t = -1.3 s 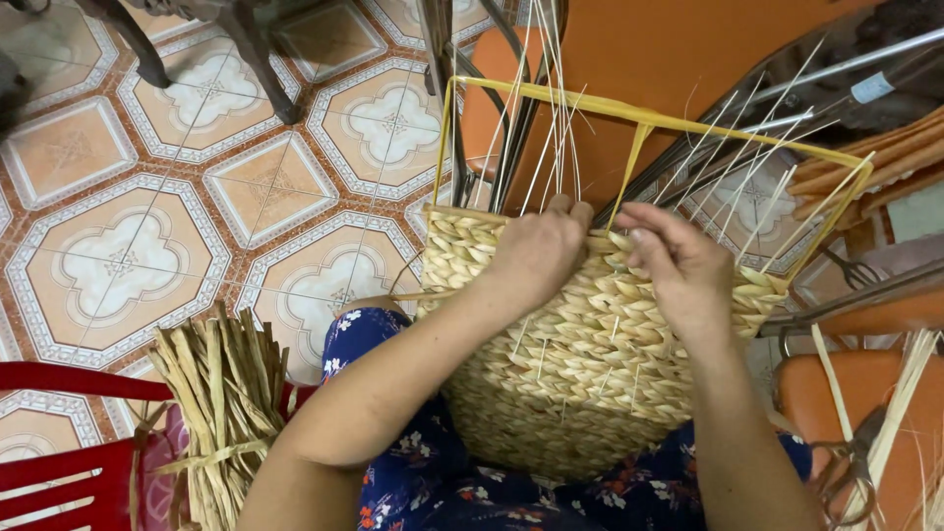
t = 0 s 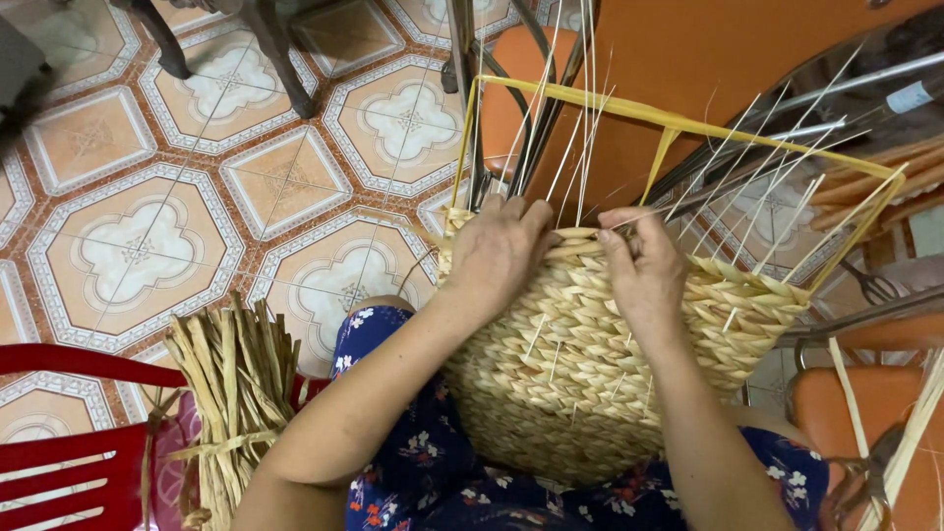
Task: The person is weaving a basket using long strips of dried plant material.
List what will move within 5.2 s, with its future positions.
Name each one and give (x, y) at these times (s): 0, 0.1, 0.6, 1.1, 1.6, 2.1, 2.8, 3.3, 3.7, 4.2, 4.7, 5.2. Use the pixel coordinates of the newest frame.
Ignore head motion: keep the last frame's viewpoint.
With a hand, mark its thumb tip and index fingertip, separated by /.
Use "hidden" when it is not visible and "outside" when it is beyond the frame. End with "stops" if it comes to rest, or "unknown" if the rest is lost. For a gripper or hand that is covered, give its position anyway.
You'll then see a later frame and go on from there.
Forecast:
woven basket with yellow frame: (608, 322) (608, 322) (608, 319) (610, 323) (606, 324) (607, 318) (605, 318) (600, 317) (596, 314) (598, 312) (596, 310) (592, 307)
long dried plant strip: (443, 242) (421, 278) (432, 235) (429, 274) (422, 301) (425, 261) (544, 98) (441, 197) (411, 241) (412, 243) (391, 294) (490, 259)
short dried plant strip: (572, 233) (564, 240) (568, 237) (612, 167) (505, 208) (493, 221) (511, 237) (524, 246) (529, 220) (535, 183) (532, 186) (505, 221)
left hand: (551, 238)/(536, 217) (543, 240)/(525, 226) (550, 249)/(541, 232) (581, 227)/(570, 240) (569, 248)/(574, 233) (540, 269)/(550, 221) (571, 201)/(564, 205) (510, 220)/(498, 202) (505, 248)/(517, 220) (540, 221)/(521, 212) (533, 229)/(531, 226) (490, 218)/(478, 217)
right hand: (605, 236)/(605, 227) (611, 229)/(613, 227) (602, 237)/(601, 224) (606, 230)/(606, 224) (582, 239)/(572, 232) (605, 222)/(607, 216) (586, 221)/(585, 216) (563, 230)/(560, 224) (577, 215)/(577, 210) (555, 214)/(552, 215) (553, 211)/(549, 208) (539, 212)/(544, 213)

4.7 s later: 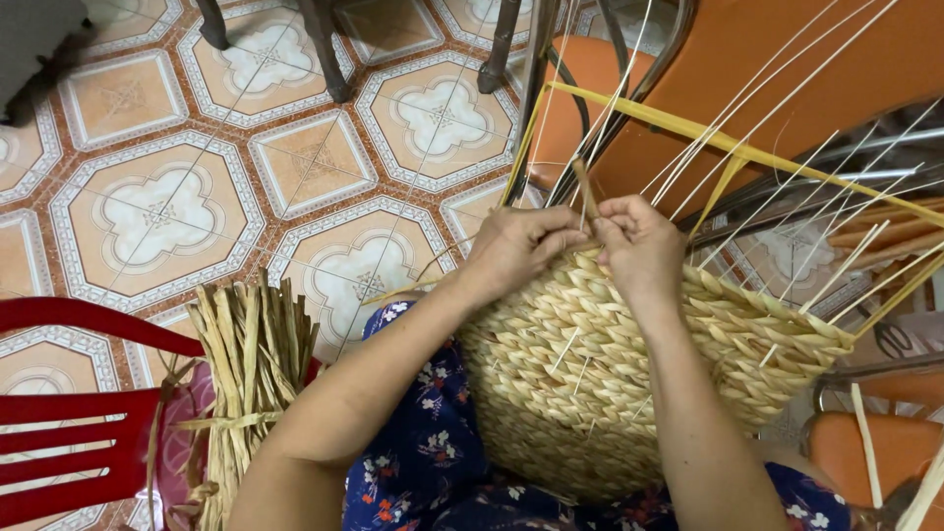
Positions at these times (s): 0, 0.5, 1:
woven basket with yellow frame: (634, 327) (630, 324) (608, 318)
long dried plant strip: (431, 283) (530, 262) (505, 265)
short dried plant strip: (587, 195) (552, 226) (562, 220)
left hand: (584, 238)/(581, 234) (539, 220)/(526, 218) (267, 223)/(267, 206)
right hand: (602, 223)/(598, 219) (587, 221)/(592, 223) (611, 220)/(617, 215)

